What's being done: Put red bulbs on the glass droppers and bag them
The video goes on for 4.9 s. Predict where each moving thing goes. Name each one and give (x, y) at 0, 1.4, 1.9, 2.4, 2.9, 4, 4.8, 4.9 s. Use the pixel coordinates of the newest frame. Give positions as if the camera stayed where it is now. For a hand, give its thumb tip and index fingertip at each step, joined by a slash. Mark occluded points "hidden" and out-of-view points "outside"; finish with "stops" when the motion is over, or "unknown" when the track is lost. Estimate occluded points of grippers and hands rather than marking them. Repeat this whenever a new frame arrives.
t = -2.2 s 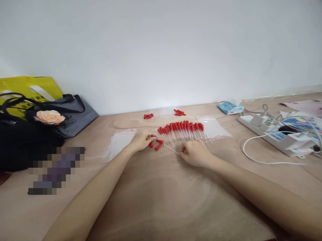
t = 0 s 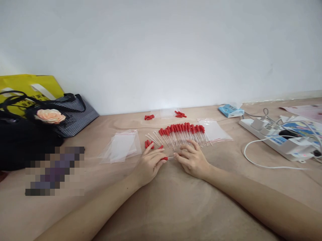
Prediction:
red rubber bulb: (164, 159) (165, 161) (166, 161) (187, 138) (176, 131) hidden hidden hidden
red rubber bulb: (161, 147) (161, 147) (161, 147) (161, 147) (161, 147) (166, 149) (179, 150) (179, 150)
clear glass dropper tube: (152, 140) (152, 140) (152, 140) (152, 140) (152, 140) (152, 138) (144, 135) (141, 136)
left hand: (164, 161)/(168, 159) (168, 163)/(169, 163) (167, 163)/(167, 163) (160, 155)/(160, 144) (156, 151)/(151, 145) (145, 136)/(147, 135) (141, 133)/(143, 133) (140, 133)/(143, 132)
right hand: (181, 158)/(174, 158) (174, 161)/(172, 161) (174, 161)/(174, 161) (184, 140)/(182, 137) (175, 132)/(176, 132) (164, 151)/(164, 147) (182, 153)/(176, 151) (182, 153)/(176, 150)

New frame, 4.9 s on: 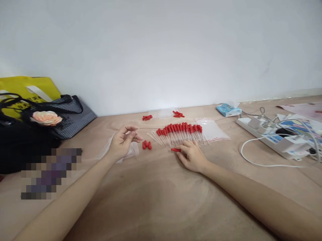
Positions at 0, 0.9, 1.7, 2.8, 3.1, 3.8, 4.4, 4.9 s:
red rubber bulb: (176, 150) (175, 154) (174, 155) (173, 159) (173, 159) (175, 154) (175, 158) (175, 149)
clear glass dropper tube: (137, 137) (161, 157) (166, 156) (167, 159) (167, 159) (166, 156) (166, 158) (166, 154)
left hand: (137, 134)/(140, 132) (158, 159)/(157, 160) (164, 157)/(166, 156) (163, 158)/(169, 158) (164, 159)/(169, 159) (163, 157)/(165, 157) (163, 158)/(164, 160) (163, 155)/(164, 157)
right hand: (179, 153)/(174, 150) (176, 157)/(172, 153) (174, 157)/(172, 155) (172, 161)/(168, 160) (171, 161)/(170, 160) (172, 158)/(171, 156) (171, 160)/(170, 159) (172, 154)/(172, 148)

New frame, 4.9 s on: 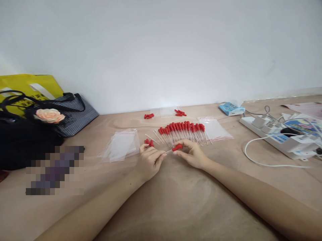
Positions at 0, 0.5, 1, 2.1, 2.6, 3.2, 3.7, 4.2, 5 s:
red rubber bulb: (178, 147) (177, 138) (163, 126) hidden hidden hidden hidden hidden hidden
red rubber bulb: (151, 143) (151, 143) (151, 143) (153, 142) (160, 154) (163, 155) (164, 151) (164, 154) (166, 158)
clear glass dropper tube: hidden hidden hidden (163, 140) (174, 158) (172, 159) (174, 150) (172, 154) (172, 158)
left hand: (164, 154)/(166, 156) (166, 154)/(168, 156) (152, 147)/(152, 144) (146, 144)/(151, 139) (155, 156)/(166, 150) (162, 155)/(165, 155) (162, 153)/(165, 151) (165, 155)/(166, 158) (167, 160)/(168, 162)
right hand: (174, 153)/(174, 146) (172, 143)/(172, 138) (160, 129)/(164, 125) (171, 143)/(171, 145) (184, 157)/(186, 156) (176, 158)/(179, 157) (179, 150)/(181, 153) (177, 154)/(177, 157) (176, 158)/(174, 161)

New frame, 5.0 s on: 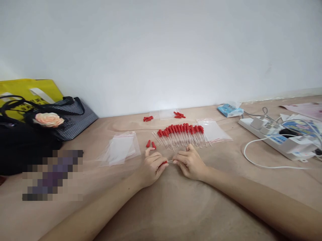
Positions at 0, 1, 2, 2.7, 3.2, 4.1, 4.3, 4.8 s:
red rubber bulb: (165, 162) (164, 161) (167, 135) hidden hidden hidden hidden hidden
red rubber bulb: (154, 145) (154, 145) (154, 145) (151, 147) (151, 147) (153, 150) (154, 150) (161, 153)
clear glass dropper tube: hidden hidden hidden hidden (165, 141) (176, 148) (177, 150) (170, 152)
left hand: (166, 164)/(167, 166) (163, 161)/(164, 163) (155, 150)/(156, 145) (152, 150)/(154, 147) (151, 149)/(155, 146) (156, 151)/(155, 151) (156, 151)/(157, 151) (162, 155)/(165, 154)
right hand: (175, 161)/(173, 164) (176, 160)/(176, 162) (165, 137)/(166, 136) (156, 140)/(157, 141) (166, 142)/(169, 145) (184, 151)/(178, 148) (183, 151)/(177, 150) (178, 156)/(172, 153)

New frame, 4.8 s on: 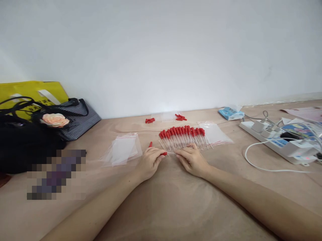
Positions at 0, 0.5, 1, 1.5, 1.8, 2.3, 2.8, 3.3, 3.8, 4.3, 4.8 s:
red rubber bulb: (164, 154) (164, 157) (165, 161) (166, 159) (164, 149) (159, 134) stops
clear glass dropper tube: (172, 153) (172, 158) (172, 161) (172, 159) (174, 153) (169, 149) (164, 145) stops
red rubber bulb: (150, 145) (150, 145) (150, 145) (150, 145) (151, 144) (151, 142) (151, 144) (151, 145) (156, 150) (162, 152) (163, 154)
clear glass dropper tube: (162, 145) (162, 145) (162, 145) (162, 145) (161, 145) (160, 145) (158, 146) (166, 153) (169, 157) (171, 152) (170, 155)
left hand: (164, 155)/(167, 155) (166, 158)/(167, 161) (167, 162)/(168, 165) (168, 161)/(168, 162) (160, 151)/(162, 148) (153, 148)/(155, 146) (150, 147)/(154, 144) (148, 146)/(154, 143) (156, 149)/(159, 149) (162, 154)/(165, 153) (164, 155)/(165, 158)
right hand: (180, 157)/(173, 154) (178, 159)/(174, 159) (179, 161)/(175, 163) (175, 162)/(172, 162) (177, 156)/(174, 156) (162, 142)/(161, 140) (159, 147)/(163, 143) (169, 161)/(168, 153) (170, 161)/(174, 160) (175, 154)/(172, 151) (174, 157)/(168, 156)

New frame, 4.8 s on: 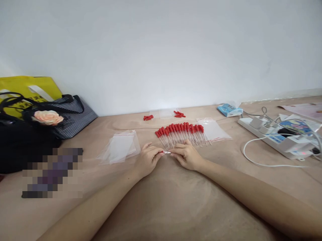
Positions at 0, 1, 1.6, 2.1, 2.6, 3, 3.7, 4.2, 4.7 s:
red rubber bulb: (161, 152) (161, 156) (151, 142) (154, 132) stops
clear glass dropper tube: (168, 153) (169, 155) (162, 151) (159, 141) stops
clear zip bag: (122, 145) (122, 145) (122, 145) (122, 145) (125, 141) (123, 140) (189, 165) (186, 166) (186, 165)
left hand: (163, 153)/(164, 155) (166, 158)/(165, 155) (155, 141)/(152, 135) (157, 133)/(153, 130) (132, 144)/(124, 142) (129, 139)/(132, 138) (162, 157)/(161, 151) (166, 174)/(174, 172) (169, 192)/(181, 174)
right hand: (172, 155)/(167, 154) (171, 155)/(169, 157) (172, 157)/(168, 158) (175, 156)/(171, 156) (175, 155)/(171, 157) (175, 154)/(172, 155) (180, 149)/(175, 146) (182, 182)/(173, 155) (182, 184)/(171, 154)

